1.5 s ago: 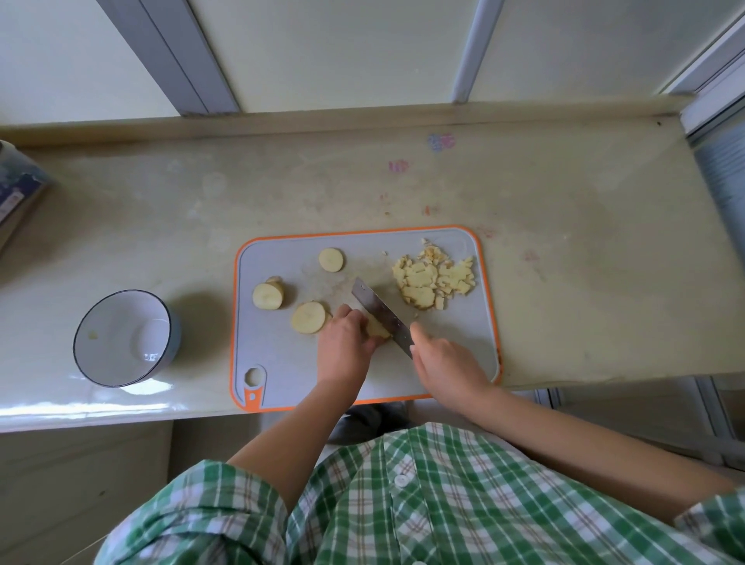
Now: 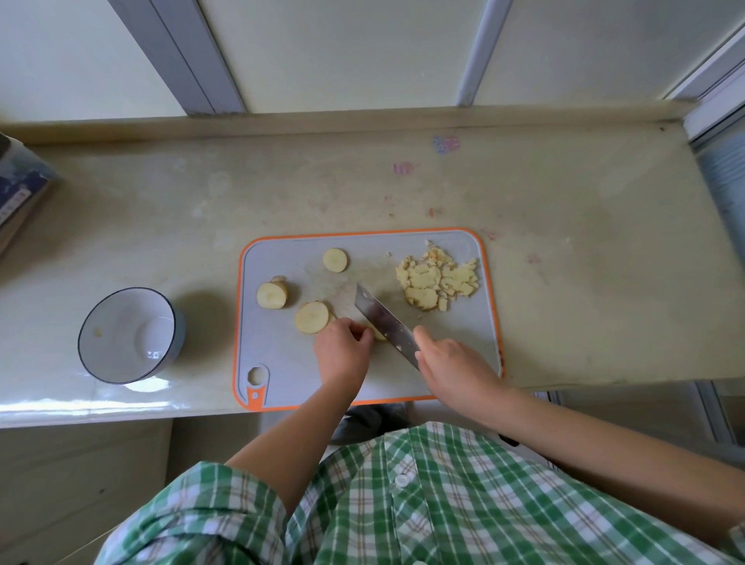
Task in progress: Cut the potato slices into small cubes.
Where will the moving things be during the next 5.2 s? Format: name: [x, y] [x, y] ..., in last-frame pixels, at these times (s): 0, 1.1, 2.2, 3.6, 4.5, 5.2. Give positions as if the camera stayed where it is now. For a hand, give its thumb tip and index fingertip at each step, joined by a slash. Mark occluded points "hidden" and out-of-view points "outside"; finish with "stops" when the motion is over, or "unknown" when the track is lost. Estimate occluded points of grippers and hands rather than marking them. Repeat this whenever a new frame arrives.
cleaver with black handle: [396, 331] [437, 298] [428, 315] [398, 317] [389, 320] [384, 311]
bunch of potato strips: [372, 331] [387, 326] [372, 312] [372, 321] stops
left hand: [364, 329]/[364, 335] [367, 333]/[385, 320] [373, 314]/[368, 300] [377, 336]/[365, 312] [379, 334]/[367, 322] [378, 332]/[367, 321]
right hand: [417, 348]/[417, 342] [452, 314]/[458, 317] [446, 327]/[455, 334] [416, 334]/[415, 325] [412, 345]/[409, 327] [402, 332]/[404, 324]

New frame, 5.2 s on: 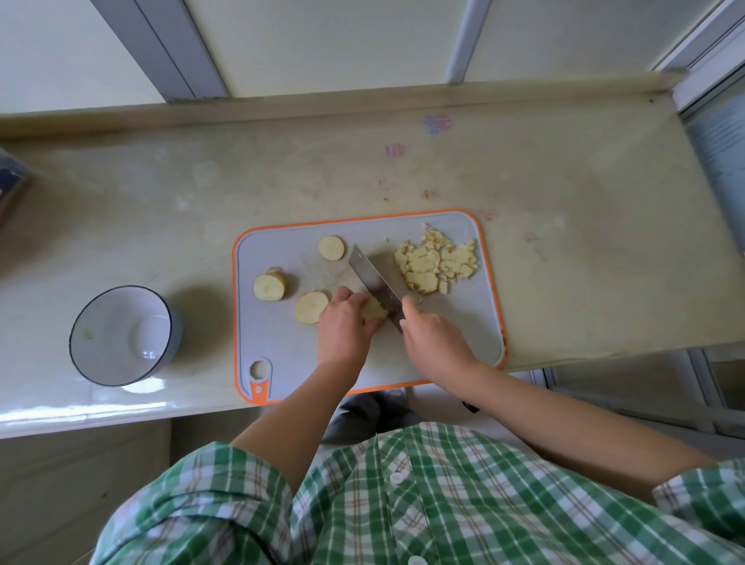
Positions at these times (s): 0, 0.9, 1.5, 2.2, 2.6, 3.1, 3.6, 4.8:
cleaver with black handle: [385, 297] [386, 307] [382, 304] [385, 310] [376, 302] [382, 312] [371, 309] [420, 300]
left hand: [380, 319]/[368, 308] [373, 323]/[363, 319] [373, 321]/[363, 321] [368, 323]/[366, 318] [369, 321]/[368, 317] [366, 322]/[359, 320] [361, 320]/[357, 322] [339, 303]/[337, 300]
right hand: [405, 318]/[406, 310] [413, 330]/[407, 314] [413, 329]/[402, 309] [406, 326]/[404, 309] [400, 323]/[398, 310] [398, 326]/[400, 312] [402, 332]/[392, 315] [433, 311]/[438, 309]

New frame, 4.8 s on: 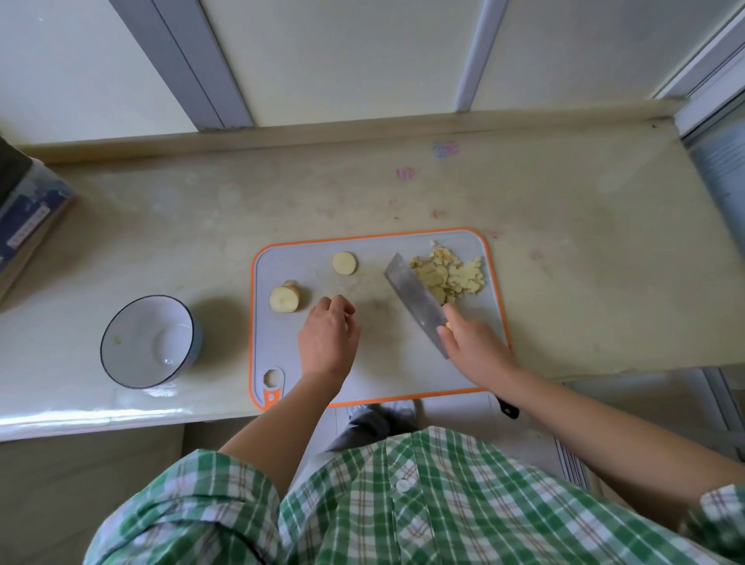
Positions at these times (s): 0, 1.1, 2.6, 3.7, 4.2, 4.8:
cleaver with black handle: [427, 313] [454, 276] [424, 293] [484, 300] [432, 272] [403, 285]
pile of diced potato: [447, 275] [433, 279] [442, 264] [462, 259] stops
left hand: [349, 316]/[347, 312] [407, 302]/[405, 282] [358, 300]/[365, 288] [465, 278]/[461, 253] [434, 257]/[440, 284] [380, 273]/[397, 283]
right hand: [440, 324]/[444, 322] [472, 303]/[468, 294] [442, 313]/[446, 313] [490, 302]/[483, 304] [448, 317]/[436, 277] [440, 286]/[419, 260]

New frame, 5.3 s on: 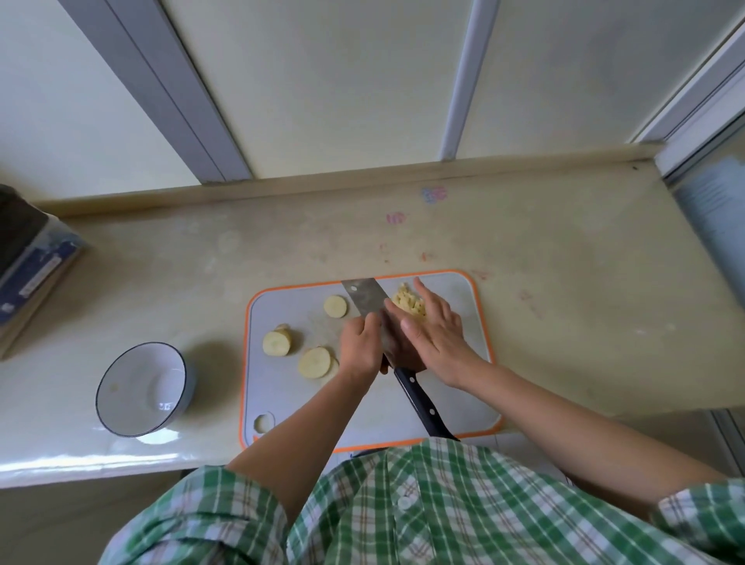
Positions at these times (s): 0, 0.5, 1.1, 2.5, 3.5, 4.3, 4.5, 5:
cleaver with black handle: [389, 334] [387, 339] [387, 335] [395, 338] [393, 346] [397, 347] [402, 342] [398, 357]
pile of diced potato: [410, 306] [406, 312] [413, 313] [419, 324] stops
stack of large potato slices: [315, 362] [315, 362] [315, 362] [318, 365] [326, 371] [329, 375] [342, 359] [354, 383]
left hand: [373, 322]/[385, 339] [371, 326]/[380, 344] [363, 321]/[374, 333] [315, 380]/[312, 353] [321, 369]/[327, 366] [321, 367]/[330, 349] [330, 363]/[338, 351] [359, 402]/[351, 358]
right hand: [406, 319]/[388, 297] [399, 324]/[388, 301] [413, 326]/[406, 304] [410, 362]/[417, 372] [411, 369]/[425, 379] [418, 366]/[438, 377] [422, 364]/[439, 375] [422, 379]/[438, 389]

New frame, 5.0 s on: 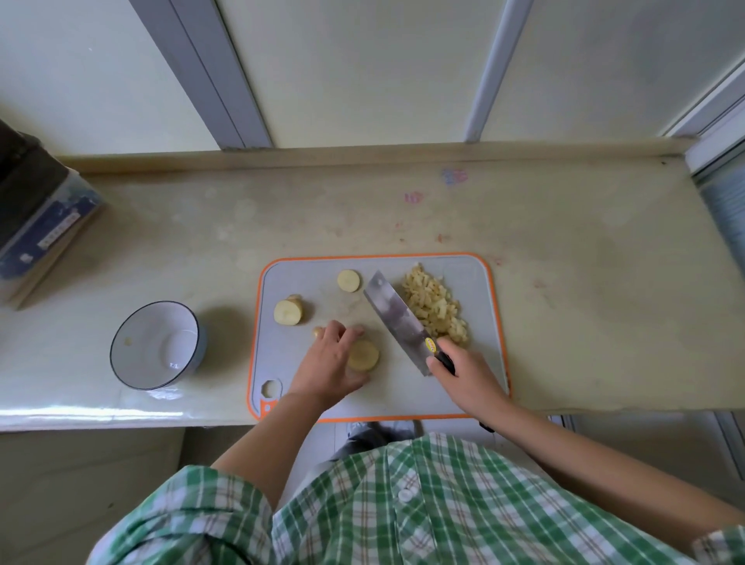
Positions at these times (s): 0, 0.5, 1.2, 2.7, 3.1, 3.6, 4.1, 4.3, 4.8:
stack of large potato slices: [362, 355] [385, 352] [380, 353] [381, 335] stops
left hand: [366, 375]/[360, 332] [379, 363]/[388, 328] [384, 367]/[369, 339] [375, 331]/[371, 327] [375, 335]/[372, 330] stops
right hand: [430, 357]/[446, 367] [439, 360]/[451, 369] [429, 375]/[438, 377] [427, 341]/[426, 334] [429, 354]/[426, 346] [422, 362]/[416, 340] [423, 358]/[420, 351] [421, 360]/[418, 349] [419, 361]/[415, 346]

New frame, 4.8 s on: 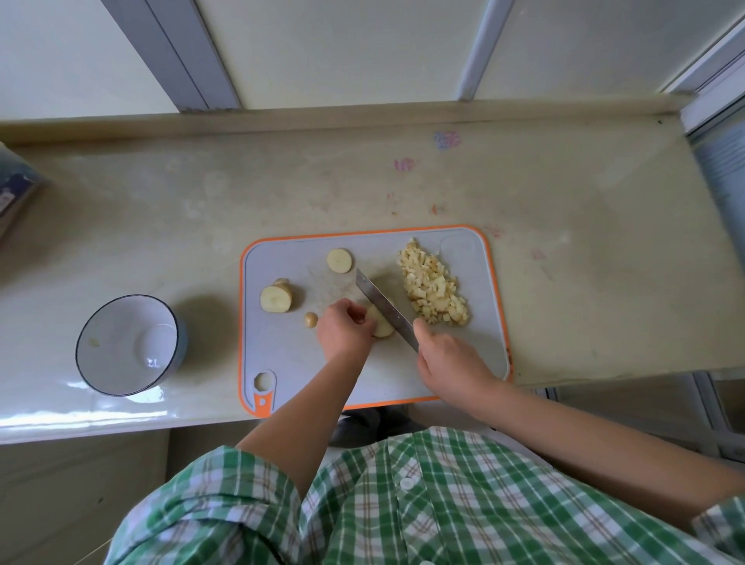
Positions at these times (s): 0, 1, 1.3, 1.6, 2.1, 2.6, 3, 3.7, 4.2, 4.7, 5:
cleaver with black handle: [396, 318] [392, 322] [390, 313] [397, 322] [387, 325] [390, 325] [387, 328] [380, 321] [442, 292] [414, 315] [417, 318]
left hand: [369, 321]/[368, 318] [367, 319]/[368, 318] [369, 320]/[368, 318] [367, 324]/[366, 326] [363, 323]/[366, 329] [365, 331]/[368, 335] [361, 333]/[370, 339] [363, 326]/[369, 336] [372, 326]/[400, 304] [372, 335]/[369, 310] [375, 329]/[375, 304]
right hand: [422, 344]/[417, 329] [420, 347]/[414, 329] [415, 337]/[413, 323] [420, 341]/[420, 333] [417, 351]/[407, 331] [416, 344]/[414, 334] [415, 353]/[410, 335] [406, 343]/[404, 329] [459, 317]/[465, 309] [434, 332]/[436, 326] [436, 334]/[439, 332]

